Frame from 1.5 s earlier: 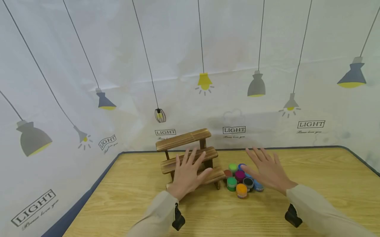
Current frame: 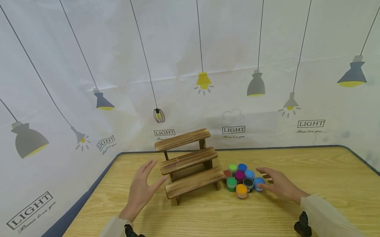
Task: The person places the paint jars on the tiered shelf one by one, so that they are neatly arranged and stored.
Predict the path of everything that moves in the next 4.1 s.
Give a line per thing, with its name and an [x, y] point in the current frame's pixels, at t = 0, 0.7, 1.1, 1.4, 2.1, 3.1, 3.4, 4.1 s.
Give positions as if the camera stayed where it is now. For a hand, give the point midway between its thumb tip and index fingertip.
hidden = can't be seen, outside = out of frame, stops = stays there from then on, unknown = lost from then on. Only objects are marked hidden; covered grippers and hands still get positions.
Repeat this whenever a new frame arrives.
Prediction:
light blue paint jar: [259, 184] [259, 184] [259, 184] [259, 184] [259, 184] [265, 181] [265, 177] [236, 165]
left hand: [164, 166] [167, 173] [171, 177] [172, 179] stops
right hand: [253, 174] [252, 180] [252, 181] [252, 181] [252, 182] [258, 176] [258, 172] [231, 162]

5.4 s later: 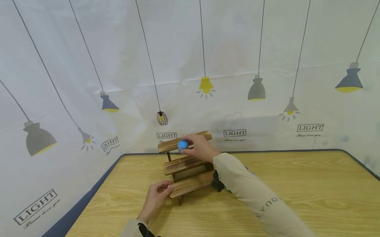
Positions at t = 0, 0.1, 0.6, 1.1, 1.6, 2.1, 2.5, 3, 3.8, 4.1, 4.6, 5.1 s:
light blue paint jar: [183, 146] [181, 145] [174, 143] [167, 143] stops
right hand: [181, 145] [179, 144] [174, 141] [168, 140] [169, 140] [169, 141] [169, 140] [174, 138] [188, 135] [199, 141] [223, 151] [243, 160]

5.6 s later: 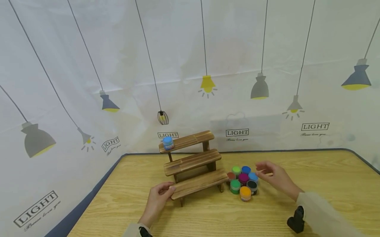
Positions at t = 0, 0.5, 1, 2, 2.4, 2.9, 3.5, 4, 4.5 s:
light blue paint jar: [253, 177] [253, 177] [253, 177] [260, 180] [263, 184] [263, 184] [264, 183] [267, 177] [251, 174]
right hand: [253, 166] [251, 171] [250, 171] [254, 174] [257, 177] [257, 180] [258, 180] [261, 173] [246, 170]

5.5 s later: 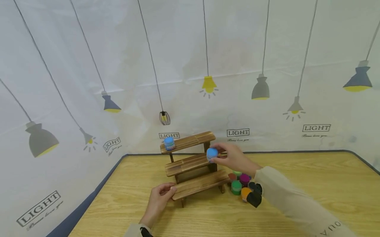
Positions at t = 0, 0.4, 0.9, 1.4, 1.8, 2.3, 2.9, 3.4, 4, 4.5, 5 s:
light blue paint jar: [212, 155] [198, 145] [190, 141] [189, 138] stops
right hand: [210, 152] [197, 143] [189, 139] [189, 137] [188, 137] [187, 138] [187, 137] [191, 134] [201, 141] [224, 153] [243, 171]

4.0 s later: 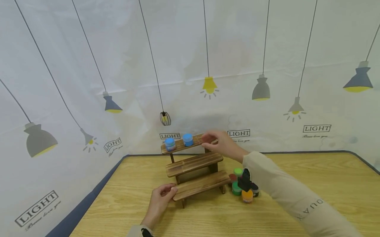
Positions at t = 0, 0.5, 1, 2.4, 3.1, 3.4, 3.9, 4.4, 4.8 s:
black paint jar: [255, 190] [255, 190] [255, 190] [254, 188] [257, 187] [259, 186] [262, 185] stops
right hand: [202, 141] [225, 154] [244, 171] [249, 184] [252, 183] [255, 183] stops

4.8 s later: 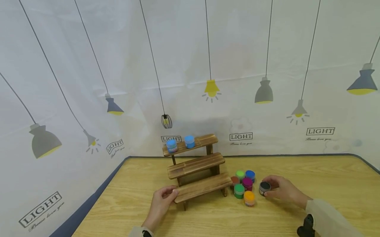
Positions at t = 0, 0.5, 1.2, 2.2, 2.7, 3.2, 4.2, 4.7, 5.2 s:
black paint jar: [265, 188] [265, 187] [253, 180] [223, 149] [211, 139] [208, 136] stops
right hand: [260, 185] [259, 183] [248, 176] [220, 147] [210, 137] [207, 134] [204, 135] [206, 133] [212, 134]

